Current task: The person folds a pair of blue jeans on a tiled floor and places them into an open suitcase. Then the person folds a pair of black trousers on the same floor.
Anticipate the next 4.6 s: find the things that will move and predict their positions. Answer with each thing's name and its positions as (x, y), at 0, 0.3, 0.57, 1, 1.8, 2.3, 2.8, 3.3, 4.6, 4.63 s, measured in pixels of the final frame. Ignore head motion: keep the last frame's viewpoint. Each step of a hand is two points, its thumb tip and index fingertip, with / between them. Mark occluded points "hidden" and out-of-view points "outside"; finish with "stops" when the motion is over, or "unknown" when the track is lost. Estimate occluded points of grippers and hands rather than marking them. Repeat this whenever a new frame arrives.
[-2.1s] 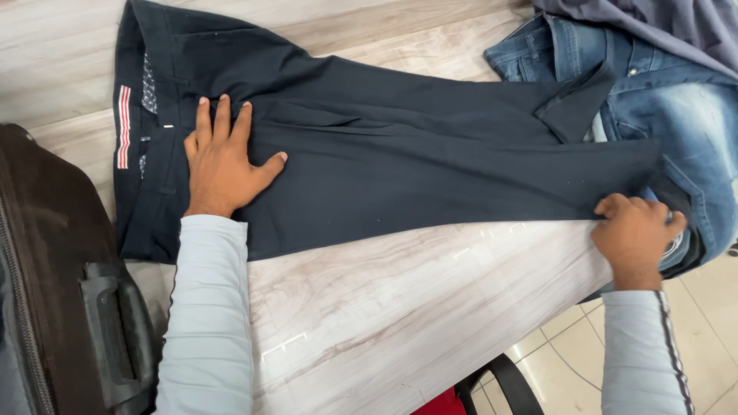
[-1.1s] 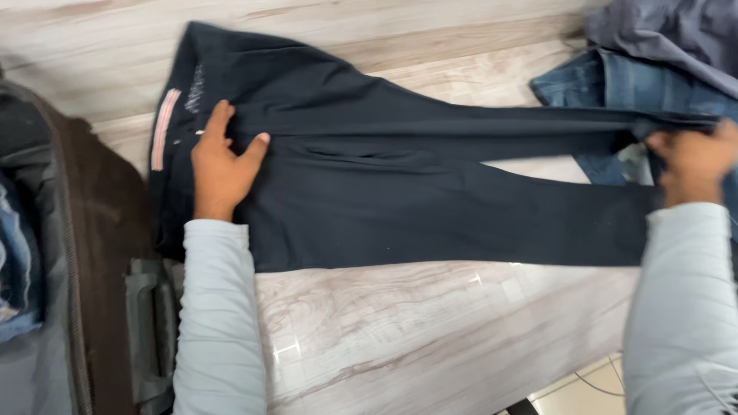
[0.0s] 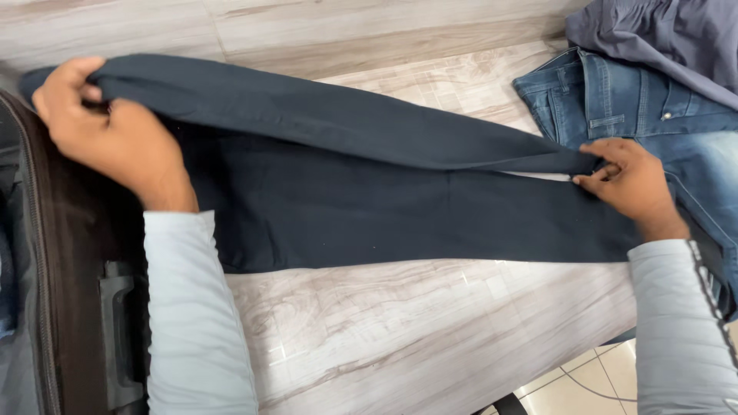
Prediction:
black trousers: (357, 173) (354, 179) (357, 185) (379, 205) (359, 157) (366, 156) (366, 155) (371, 154) (376, 147) (376, 147)
open brown suitcase: (58, 265) (58, 265) (58, 265) (58, 265) (58, 265) (58, 265) (58, 265) outside outside outside
left hand: (117, 113)/(106, 67) (125, 139)/(124, 104) (126, 158)/(137, 143) (181, 172)/(174, 169) (230, 118)/(203, 93) (330, 214)/(333, 189) (193, 132)/(180, 107) (12, 151)/(31, 116) (112, 156)/(58, 138) (101, 163)/(52, 144)
right hand: (578, 176)/(586, 145) (578, 188)/(583, 166) (614, 185)/(614, 175) (665, 267)/(663, 242) (497, 153)/(534, 132) (502, 143)/(527, 121) (508, 142)/(526, 122) stops

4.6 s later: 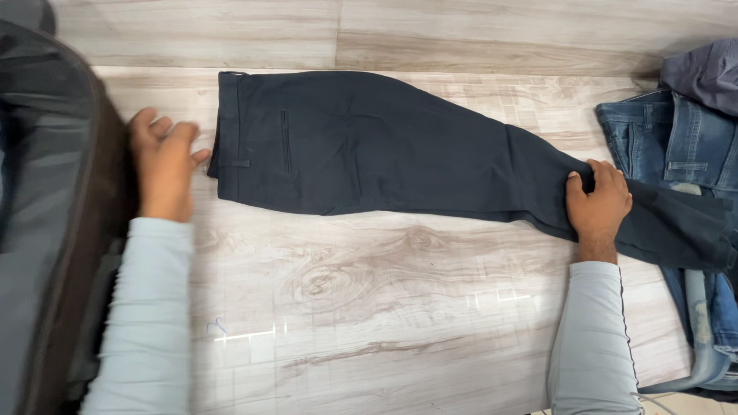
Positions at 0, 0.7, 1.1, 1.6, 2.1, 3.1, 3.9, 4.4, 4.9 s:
black trousers: (432, 156) (423, 150) (425, 153) (404, 153) (408, 157) (411, 151) (392, 153) (400, 158) (395, 158)
open brown suitcase: (48, 225) (147, 243) stops
left hand: (189, 131)/(149, 107) (256, 134)/(229, 106) (303, 124)/(288, 93) (285, 132)/(279, 100) (284, 134)/(274, 120) (276, 135)/(271, 119) (478, 223)/(485, 181) (482, 246)/(485, 206) (480, 244)/(481, 206)
right hand: (570, 168)/(589, 152) (561, 163)/(572, 152) (557, 161)/(573, 148) (540, 171)/(564, 147) (725, 191)/(726, 195) (699, 200)/(727, 183) (669, 212)/(701, 204) (688, 210)/(700, 217) (645, 215)/(683, 220)

